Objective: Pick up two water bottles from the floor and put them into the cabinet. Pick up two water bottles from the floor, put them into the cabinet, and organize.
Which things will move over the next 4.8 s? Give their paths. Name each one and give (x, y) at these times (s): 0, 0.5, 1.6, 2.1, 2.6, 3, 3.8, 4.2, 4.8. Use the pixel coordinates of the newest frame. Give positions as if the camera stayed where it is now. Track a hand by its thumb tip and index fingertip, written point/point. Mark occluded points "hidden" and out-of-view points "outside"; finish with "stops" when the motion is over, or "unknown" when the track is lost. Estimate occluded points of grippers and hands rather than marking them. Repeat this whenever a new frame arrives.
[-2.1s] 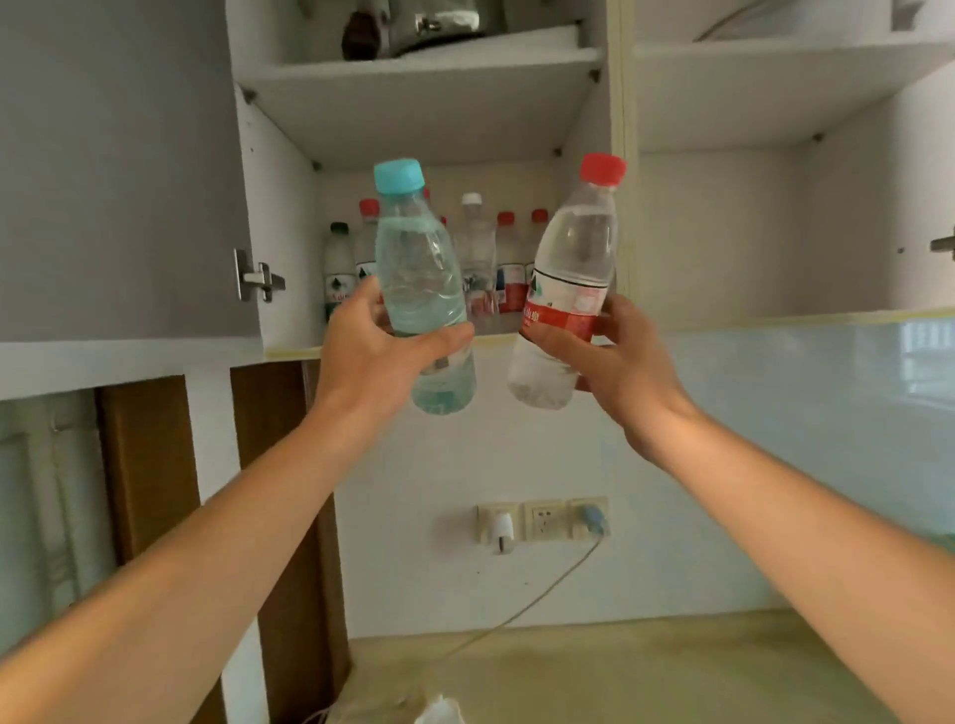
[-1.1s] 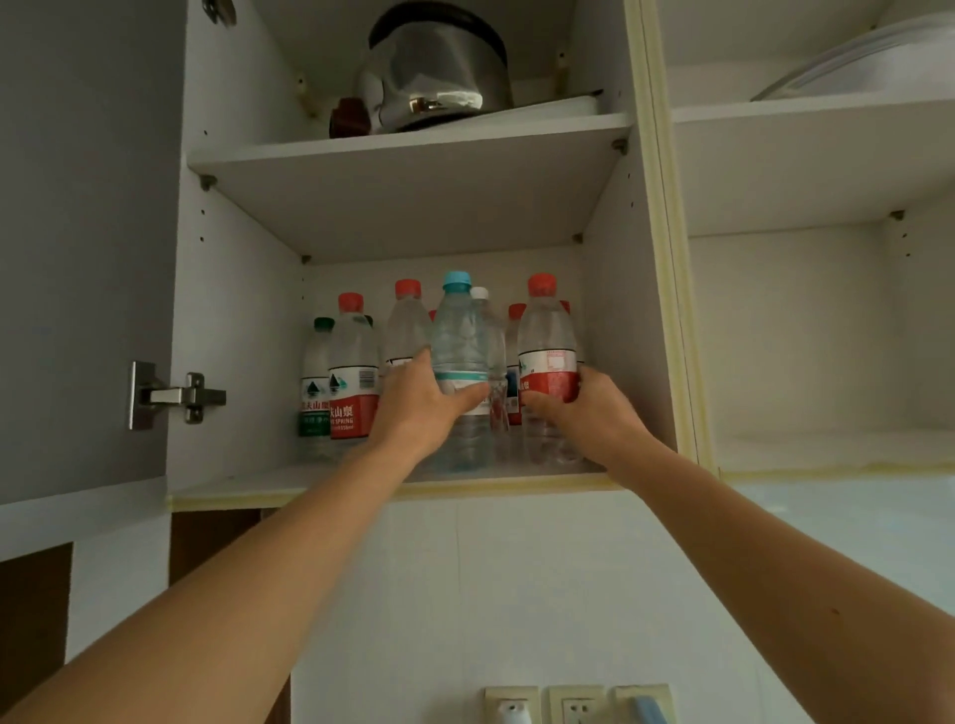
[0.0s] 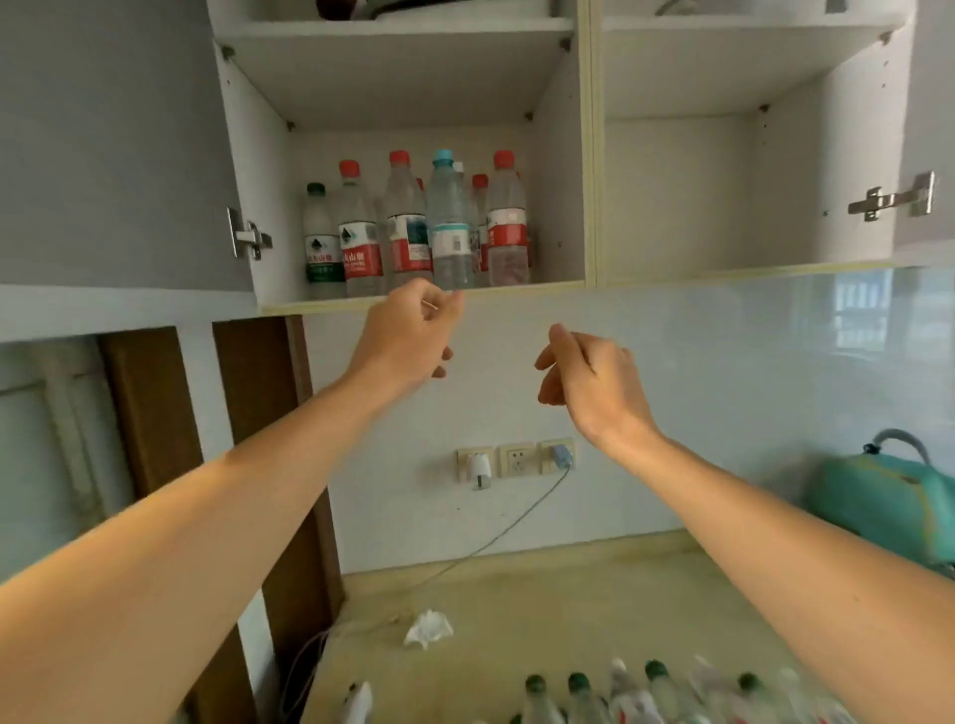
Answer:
left hand: (460, 288)/(452, 303) (635, 615)/(614, 683) outside outside outside outside outside outside outside
right hand: (559, 325)/(537, 373) (770, 676)/outside outside outside outside outside outside outside outside

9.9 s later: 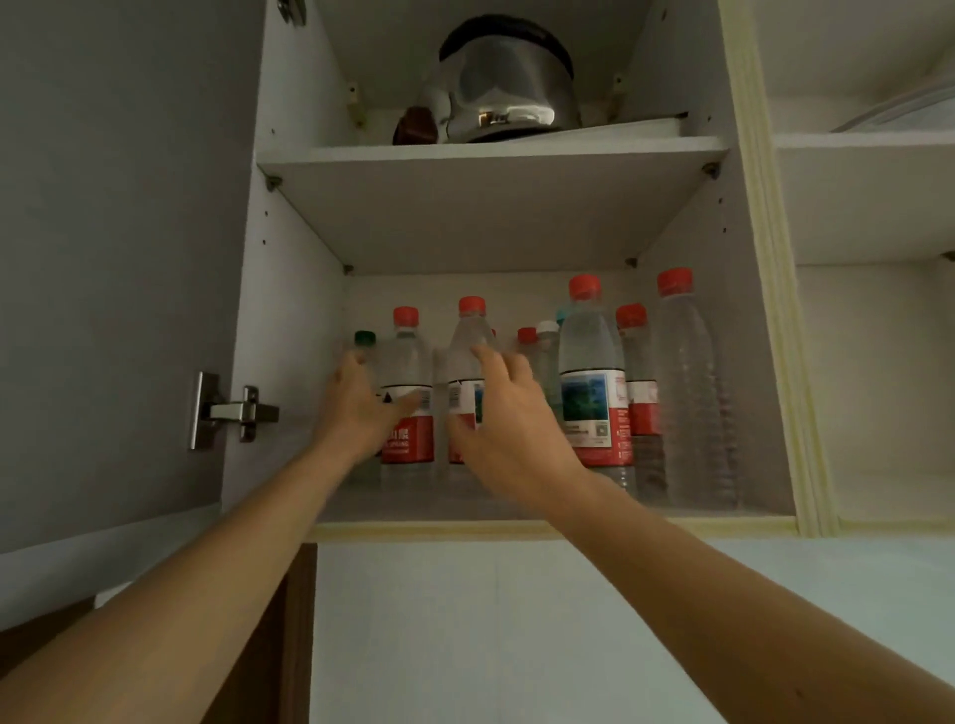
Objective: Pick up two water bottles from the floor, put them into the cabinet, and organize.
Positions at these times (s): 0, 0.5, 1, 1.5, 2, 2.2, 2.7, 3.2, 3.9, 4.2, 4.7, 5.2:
red-capped bottle with landscape label: (594, 394) (594, 394) (594, 394) (594, 394) (594, 394) (594, 394) (594, 394) (594, 394) (595, 392) (563, 394) (456, 398) (438, 400)
red-capped unlabeled bottle: (692, 391) (692, 391) (692, 391) (692, 391) (692, 391) (692, 391) (692, 391) (692, 391) (685, 387) (661, 390) (548, 392) (491, 396)
red-capped bottle with mountain logo label: (406, 403) (396, 401) (339, 401) (332, 402) stops
red-capped bottle with barcode and picture label: (473, 394) (462, 397) (411, 399) (387, 400) stops
left hand: (423, 394)/(372, 358) (422, 430)/(384, 375) (365, 447)/(331, 420) (356, 449)/(325, 426) (342, 454)/(318, 383) (333, 456)/(314, 382) (333, 451)/(311, 379) (438, 400)/(419, 375) (624, 420)/(558, 324) (586, 421)/(532, 325) (482, 427)/(429, 331) (461, 439)/(431, 332)
right hand: (446, 412)/(467, 338) (451, 442)/(469, 387) (401, 443)/(414, 413) (377, 442)/(395, 408) (375, 444)/(390, 408) (374, 444)/(385, 410) (371, 440)/(388, 406) (514, 365)/(508, 343) (661, 426)/(728, 358) (638, 438)/(682, 374) (525, 450)/(550, 400) (471, 449)/(515, 402)

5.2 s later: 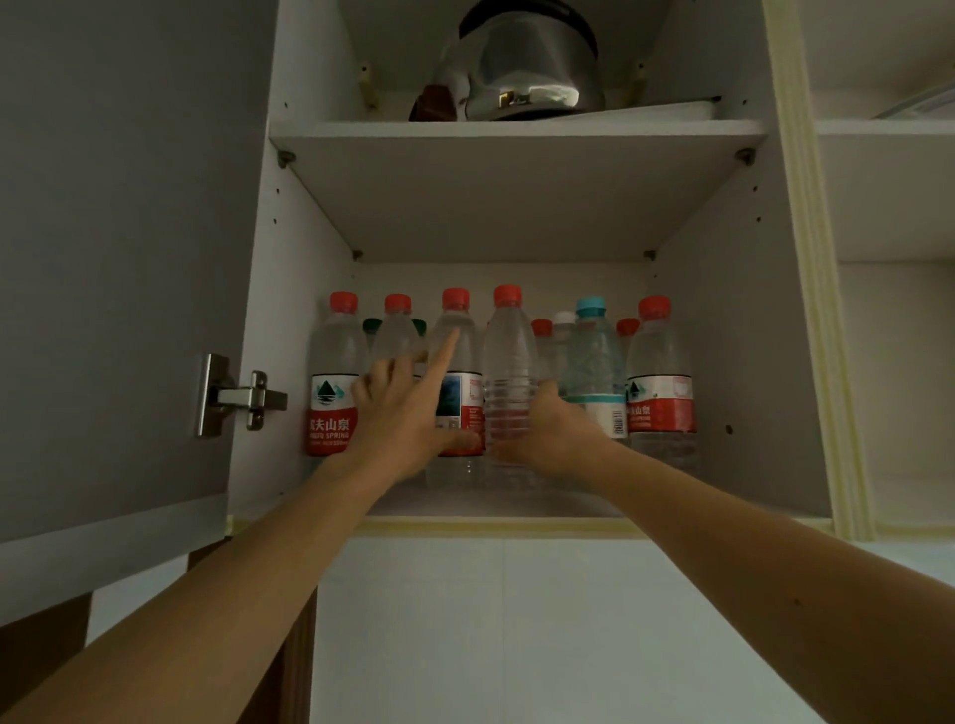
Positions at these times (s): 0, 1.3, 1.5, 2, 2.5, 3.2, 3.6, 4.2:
blue-capped water bottle: (595, 388) (595, 388) (595, 388) (595, 388) (618, 393) (620, 392) (606, 393) (599, 394)
red-capped bottle with red and white label: (660, 391) (660, 391) (660, 391) (659, 393) (665, 392) (675, 392) (685, 392) (688, 393)
left hand: (477, 432)/(449, 320) (464, 436)/(452, 341) (458, 428)/(443, 339) (591, 392)/(555, 311) (633, 423)/(596, 333) (644, 419)/(601, 339) (639, 420)/(589, 339) (629, 420)/(579, 344)
right hand: (489, 443)/(533, 396) (480, 443)/(503, 410) (511, 418)/(514, 414) (635, 422)/(681, 353) (642, 437)/(690, 361) (658, 456)/(658, 335) (667, 459)/(653, 349) (673, 472)/(651, 388)

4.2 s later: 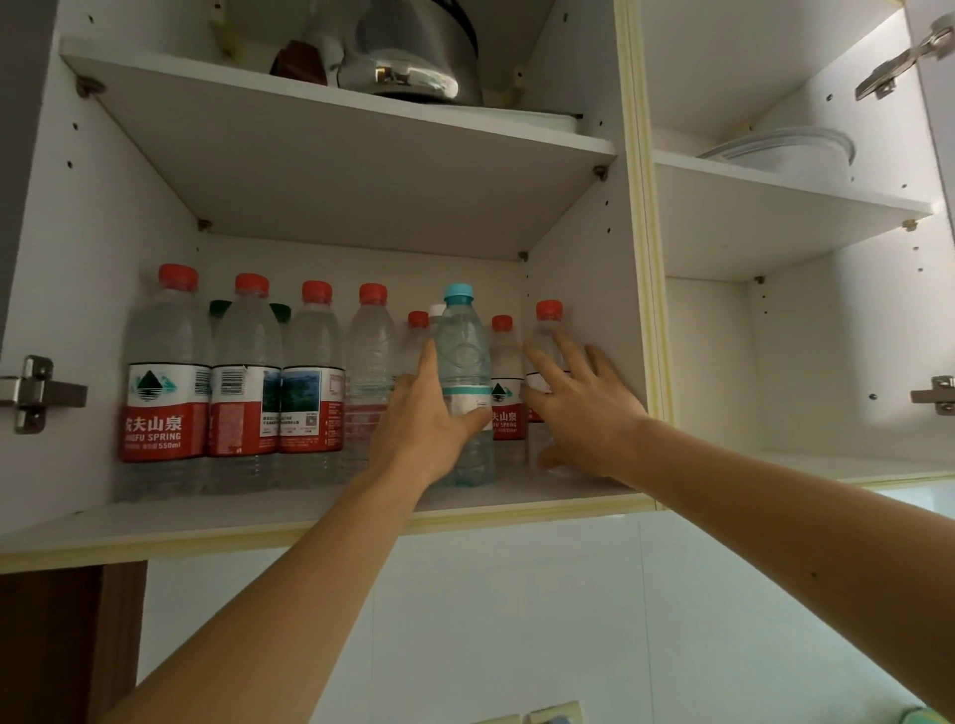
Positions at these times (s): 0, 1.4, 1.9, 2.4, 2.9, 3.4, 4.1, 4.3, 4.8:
blue-capped water bottle: (466, 385) (536, 382) (542, 381) (541, 381) (537, 383) (496, 386) (488, 390) stops
red-capped bottle with red and white label: (551, 385) (557, 365) (557, 365) (557, 365) (557, 365) (557, 365) (544, 383) (540, 383) (533, 388)
white-capped clear water bottle: (436, 366) (442, 392) (435, 391) (422, 390) (432, 392) stops
left hand: (496, 411)/(452, 336) (469, 313)/(456, 264) (455, 310)/(440, 308) (438, 302)/(432, 305) (463, 366)/(448, 286) (448, 428)/(430, 315) (444, 442)/(432, 322) stops
right hand: (536, 459)/(519, 381) (511, 422)/(565, 358) (521, 420)/(575, 356) (522, 422)/(571, 361) (513, 426)/(560, 370) (472, 428)/(513, 384) (487, 458)/(477, 346) (480, 454)/(478, 345) (555, 446)/(511, 358)

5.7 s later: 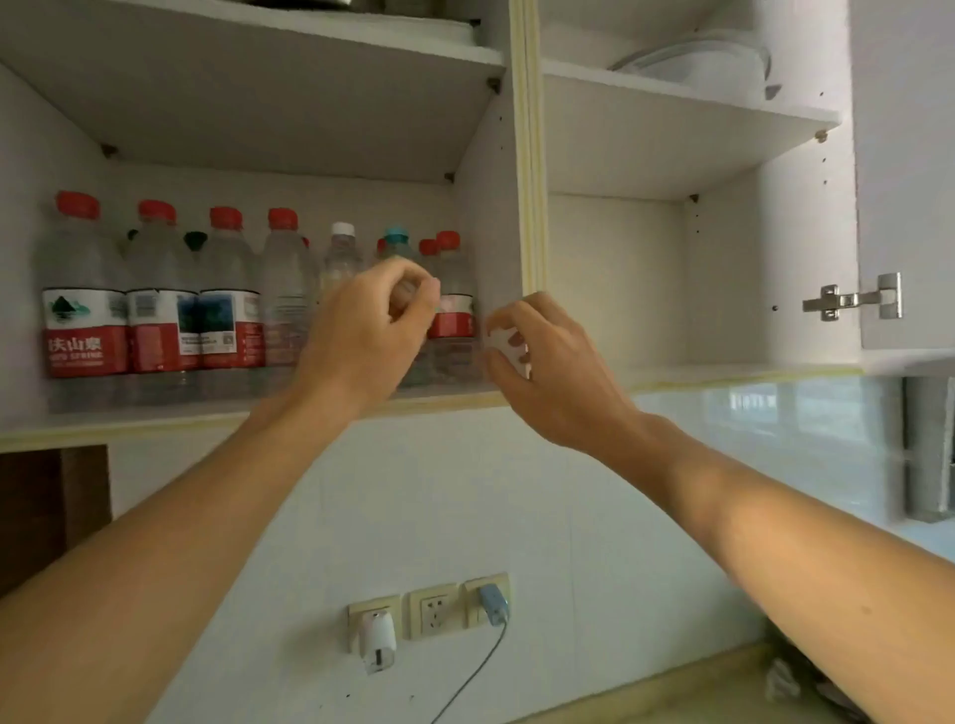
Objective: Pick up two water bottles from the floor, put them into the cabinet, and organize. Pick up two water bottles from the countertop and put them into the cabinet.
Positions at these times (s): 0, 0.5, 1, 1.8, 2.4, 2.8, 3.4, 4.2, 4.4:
green-capped bottle with green label: hidden outside outside outside outside outside outside (952, 517) outside
left hand: (438, 275)/(437, 292) (656, 619)/(673, 680) outside outside outside outside outside (776, 538)/(718, 469) (796, 395)/(748, 340)
right hand: (487, 342)/(487, 330) (745, 647)/(776, 699) outside outside outside outside outside (843, 545)/(817, 492) (835, 394)/(850, 355)

